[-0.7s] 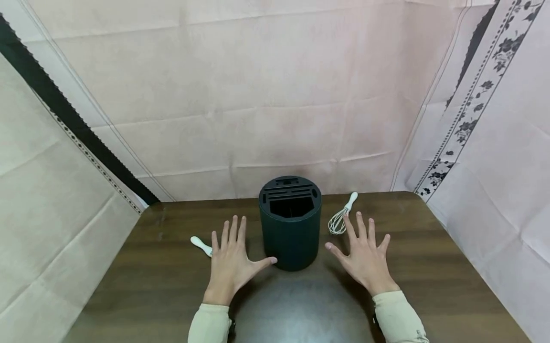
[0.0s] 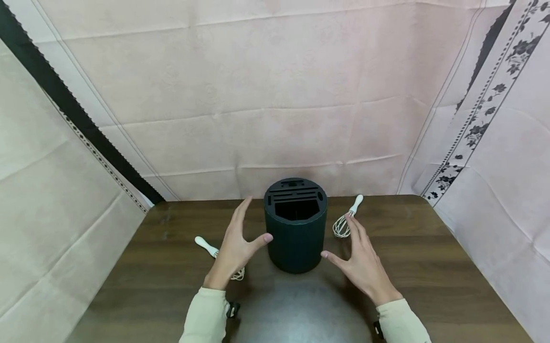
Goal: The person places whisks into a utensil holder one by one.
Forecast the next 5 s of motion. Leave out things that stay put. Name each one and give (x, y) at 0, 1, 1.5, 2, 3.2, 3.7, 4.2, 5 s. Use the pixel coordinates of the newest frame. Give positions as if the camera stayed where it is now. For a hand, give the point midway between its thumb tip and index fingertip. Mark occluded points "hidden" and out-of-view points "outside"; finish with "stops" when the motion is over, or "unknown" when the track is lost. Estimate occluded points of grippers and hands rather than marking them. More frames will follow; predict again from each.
white whisk: (350, 214) (350, 214) (350, 214) (351, 212) (355, 230) (348, 233) (338, 234) (343, 234)
left hand: (261, 216) (283, 201) stops
right hand: (334, 232) (322, 229) (361, 213) (352, 212) (353, 229) (346, 232) (347, 229) (342, 227)

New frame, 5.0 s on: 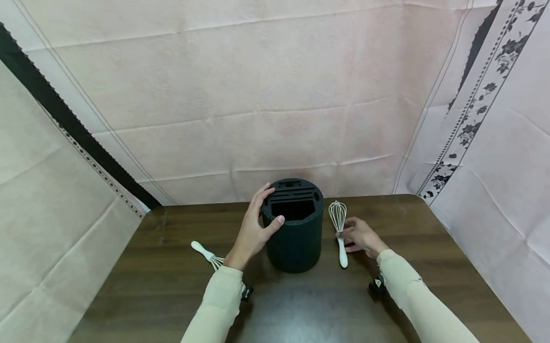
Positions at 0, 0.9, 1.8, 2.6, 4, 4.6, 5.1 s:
white whisk: (339, 235) (340, 222) (346, 200) (342, 182) (330, 159) (327, 158) (324, 162)
right hand: (338, 229) (339, 216) (345, 196) (338, 177) (327, 154) (323, 152) (320, 156)

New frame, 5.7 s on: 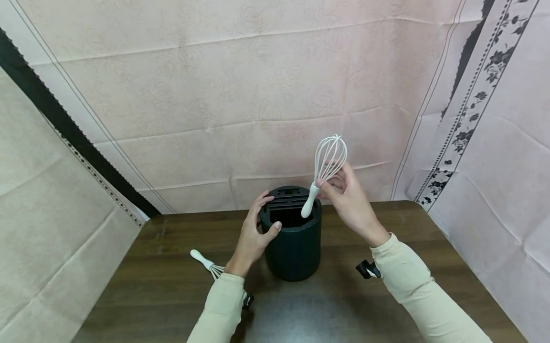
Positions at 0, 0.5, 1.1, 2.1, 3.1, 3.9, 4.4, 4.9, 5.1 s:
white whisk: (320, 180) (317, 185) (312, 191) (308, 201) (304, 204) (302, 211) (300, 214) stops
right hand: (319, 170) (319, 172) (313, 175) (306, 181) (302, 188) (302, 199) (300, 205) stops

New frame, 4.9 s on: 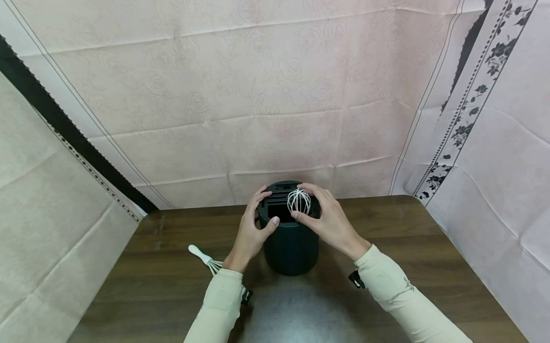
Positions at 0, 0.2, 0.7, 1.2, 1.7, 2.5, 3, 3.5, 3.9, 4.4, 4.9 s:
left hand: (272, 205) (272, 205) (272, 205) (272, 205) (272, 205) (259, 198) (239, 211) (218, 236) (212, 255) (211, 267) (213, 268)
right hand: (294, 200) (294, 200) (296, 200) (306, 201) (301, 205) stops

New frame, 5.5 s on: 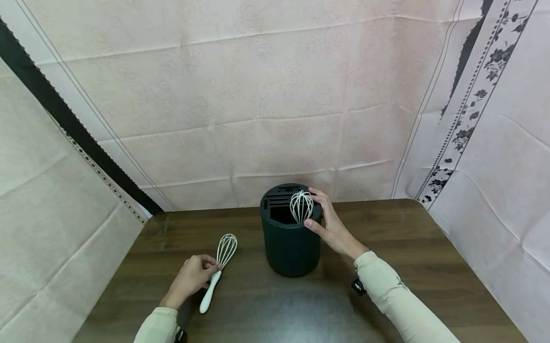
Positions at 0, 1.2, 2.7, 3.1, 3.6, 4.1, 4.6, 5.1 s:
white whisk: (218, 271) (222, 260) (225, 225) (230, 220) (232, 208) (237, 196) (244, 179) (255, 179)
left hand: (218, 267) (222, 255) (224, 221) (227, 215) (231, 202) (236, 190) (242, 177) (253, 174)

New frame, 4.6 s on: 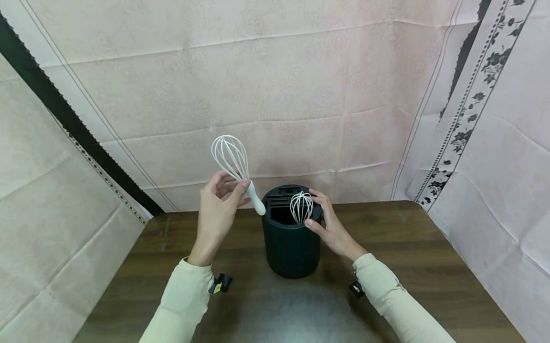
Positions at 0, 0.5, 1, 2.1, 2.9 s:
white whisk: (245, 179) (255, 179) (265, 183) (271, 201) (280, 212)
left hand: (243, 178) (254, 174) (258, 173) (265, 180) (277, 199)

